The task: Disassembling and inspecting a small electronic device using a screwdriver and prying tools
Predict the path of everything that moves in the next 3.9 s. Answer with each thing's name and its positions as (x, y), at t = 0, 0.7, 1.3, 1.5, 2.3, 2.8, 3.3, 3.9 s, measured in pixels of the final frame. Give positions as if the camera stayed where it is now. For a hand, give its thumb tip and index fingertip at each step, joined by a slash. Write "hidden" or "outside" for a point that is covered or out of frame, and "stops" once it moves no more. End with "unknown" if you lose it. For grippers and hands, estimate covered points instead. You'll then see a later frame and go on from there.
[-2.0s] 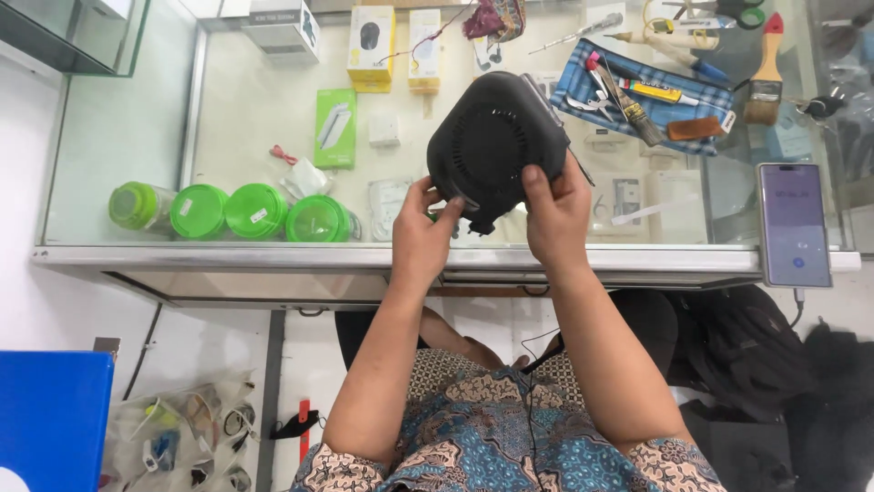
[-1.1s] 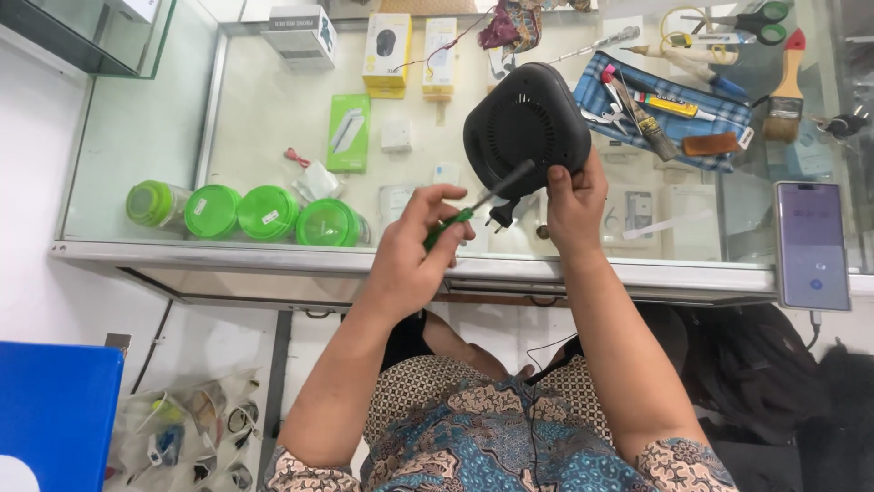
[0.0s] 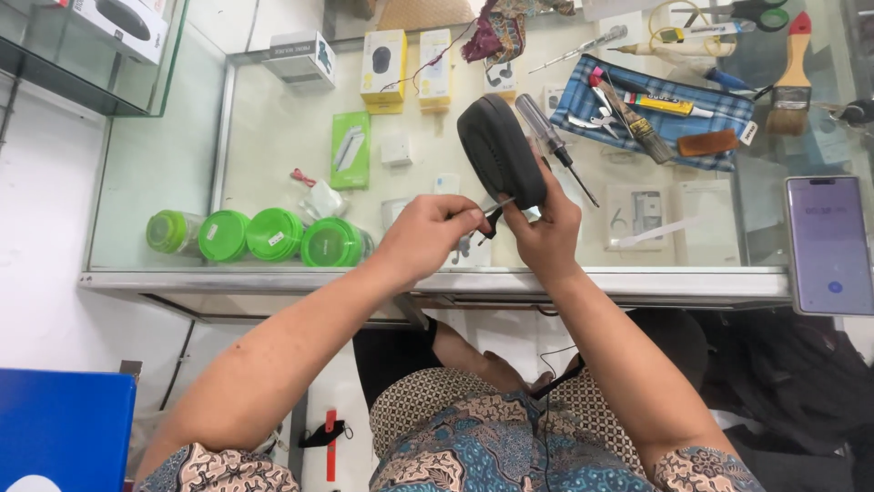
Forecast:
black vented cable reel device: (501, 152) (486, 167) (488, 165) (489, 165) (474, 172) (466, 176) stops
green-handled screwdriver: (483, 213) (460, 234) (465, 227) (474, 222) (469, 230) (441, 241) (433, 245) (442, 257)
left hand: (478, 216)/(485, 230) (454, 235)/(444, 238) (448, 233)/(448, 232) (464, 222)/(468, 240) (462, 234)/(471, 254) (436, 248)/(437, 234) (412, 249)/(420, 232) (454, 260)/(435, 257)
right hand: (505, 198)/(538, 151) (491, 205)/(519, 166) (498, 211)/(528, 174) (499, 209)/(525, 174) (483, 210)/(506, 171) (477, 215)/(498, 174) (480, 216)/(504, 167) (475, 212)/(492, 168)

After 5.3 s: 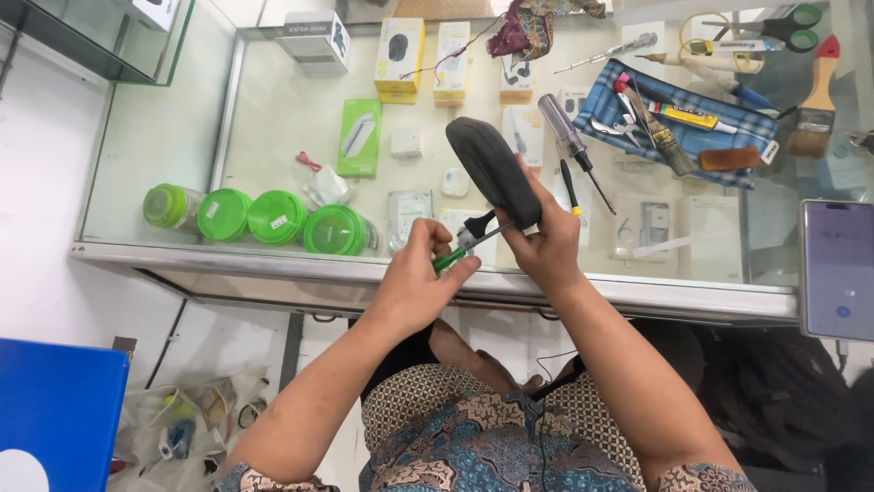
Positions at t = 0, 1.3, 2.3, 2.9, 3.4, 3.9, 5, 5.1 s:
black vented cable reel device: (493, 172) (490, 175) (483, 177) (484, 179) (487, 176) (481, 179) (509, 157) (507, 159)
green-handled screwdriver: (462, 250) (464, 250) (486, 239) (467, 257) (489, 240) (463, 256) (460, 261) (443, 245)
left hand: (473, 262)/(445, 241) (458, 243)/(455, 265) (478, 255)/(481, 241) (491, 264)/(474, 241) (486, 247)/(490, 249) (474, 257)/(470, 248) (456, 255)/(465, 259) (430, 240)/(443, 247)
right hand: (500, 210)/(525, 168) (497, 212)/(519, 172) (491, 215)/(509, 173) (494, 216)/(511, 173) (495, 211)/(513, 170) (490, 216)/(509, 175) (534, 199)/(556, 170) (539, 193)/(561, 164)

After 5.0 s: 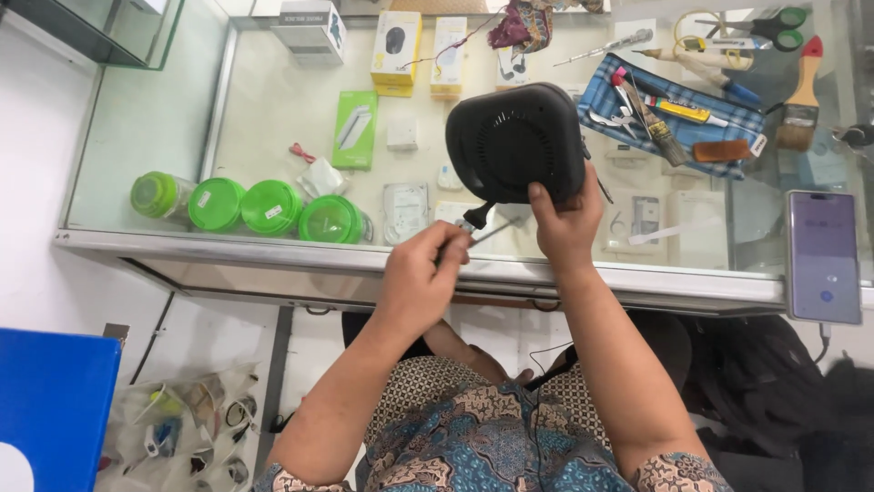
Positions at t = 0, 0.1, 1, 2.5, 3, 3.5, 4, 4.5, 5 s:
black vented cable reel device: (515, 144) (512, 145) (459, 170) (446, 200) (441, 195) (441, 195) (449, 182) stops
green-handled screwdriver: (467, 245) (449, 230) (385, 185) (364, 185) stops
large clear-handled screwdriver: (589, 157) (589, 157) (589, 157) (544, 175) (476, 200) (463, 192) (487, 160) (525, 107) hidden
left hand: (462, 240)/(471, 244) (436, 224)/(449, 233) (403, 171)/(407, 171) (441, 201)/(435, 175) (468, 218)/(466, 187) (471, 206)/(489, 140) (542, 183)/(526, 210) (496, 190)/(542, 190) (538, 191)/(542, 215)
right hand: (536, 187)/(558, 159) (541, 182)/(563, 153) (521, 182)/(523, 164) (520, 199)/(520, 193) (485, 218)/(482, 212) (495, 220)/(502, 223) (472, 243)/(497, 220) (479, 224)/(487, 201) (475, 240)/(496, 208)

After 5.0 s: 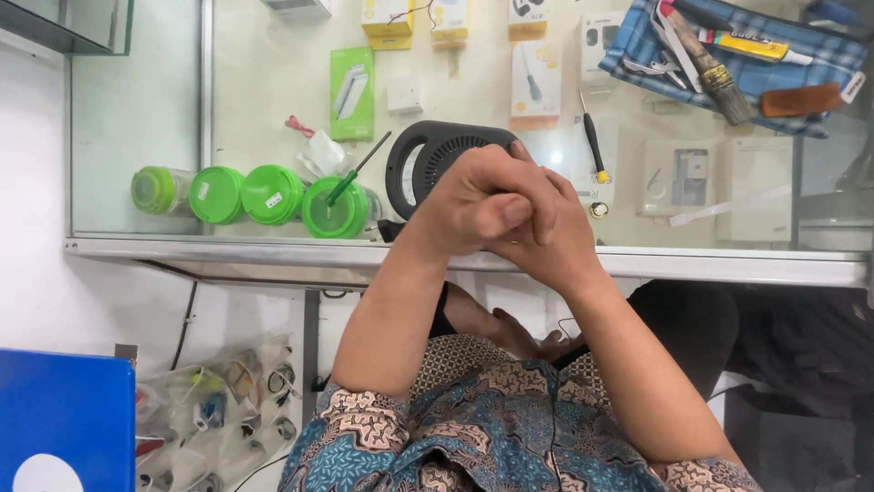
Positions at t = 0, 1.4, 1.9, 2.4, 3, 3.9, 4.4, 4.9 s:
black vented cable reel device: (448, 169) (450, 177) (457, 175) (454, 183) (457, 187) (451, 200) (452, 190) (532, 209)
large clear-handled screwdriver: hidden (513, 229) (490, 204) (516, 219) (512, 197) (519, 209) (523, 215) (443, 205)
left hand: (540, 209)/(548, 234) (512, 240)/(540, 236) (513, 179)/(513, 176) (509, 245)/(533, 237) (531, 213)/(529, 154) (578, 209)/(543, 186) (566, 226)/(558, 175) (404, 186)/(387, 162)
right hand: (480, 234)/(503, 193) (479, 239)/(496, 199) (491, 225)/(492, 186) (472, 244)/(499, 215) (486, 227)/(501, 209) (482, 244)/(510, 161) (480, 253)/(506, 155) (512, 258)/(630, 135)

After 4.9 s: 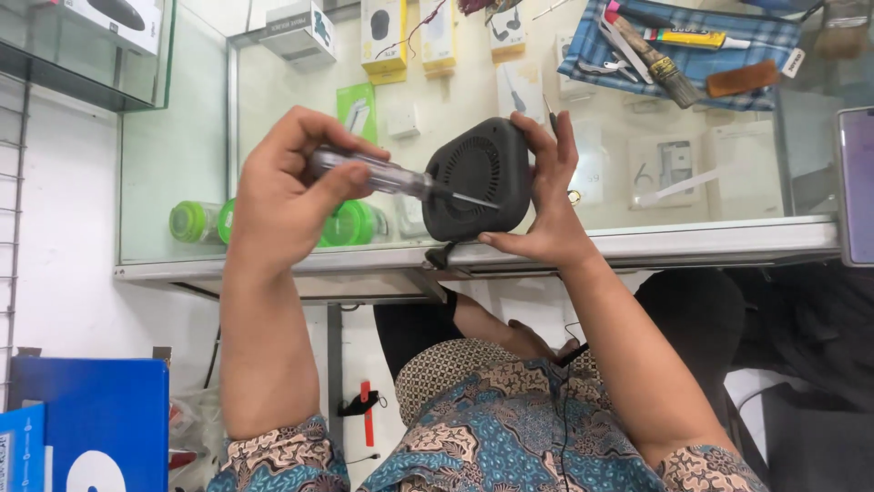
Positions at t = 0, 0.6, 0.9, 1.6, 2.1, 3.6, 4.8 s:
black vented cable reel device: (478, 179) (476, 194) (474, 193) (482, 189) (482, 191) (478, 196) (465, 197)
large clear-handled screwdriver: (403, 180) (388, 250) (389, 253) (389, 257) (385, 267) (391, 264) (396, 264)
left hand: (367, 165)/(354, 147) (387, 259)/(393, 233) (392, 260)/(394, 235) (389, 266)/(382, 236) (381, 279)/(377, 261) (391, 279)/(387, 247) (400, 271)/(414, 242)
right hand: (481, 235)/(562, 116) (488, 281)/(475, 124) (498, 275)/(475, 125) (516, 257)/(484, 115) (515, 259)/(481, 117) (505, 270)/(469, 132) (492, 265)/(468, 117)

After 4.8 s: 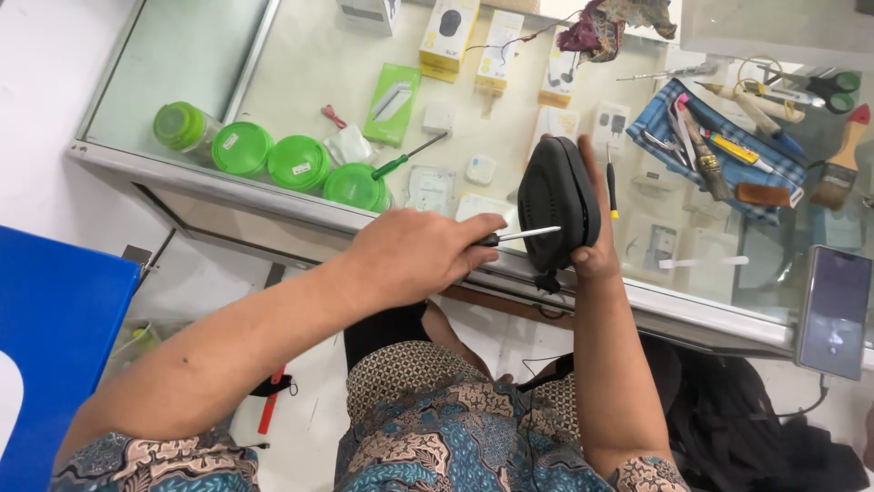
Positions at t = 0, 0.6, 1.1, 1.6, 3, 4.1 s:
black vented cable reel device: (559, 204) (541, 199) (559, 200) (510, 199) (526, 203) (569, 204)
large clear-handled screwdriver: (478, 242) (500, 238) (409, 226) (443, 194) (467, 194) (518, 243)
left hand: (489, 249)/(496, 228) (500, 237)/(485, 256) (423, 225)/(416, 223) (462, 209)/(451, 182) (472, 197)/(462, 185) (544, 235)/(551, 202)
right hand: (570, 272)/(583, 136) (546, 217)/(567, 174) (600, 208)/(631, 178) (534, 255)/(572, 219) (632, 188)/(638, 181) (629, 230)/(565, 195)

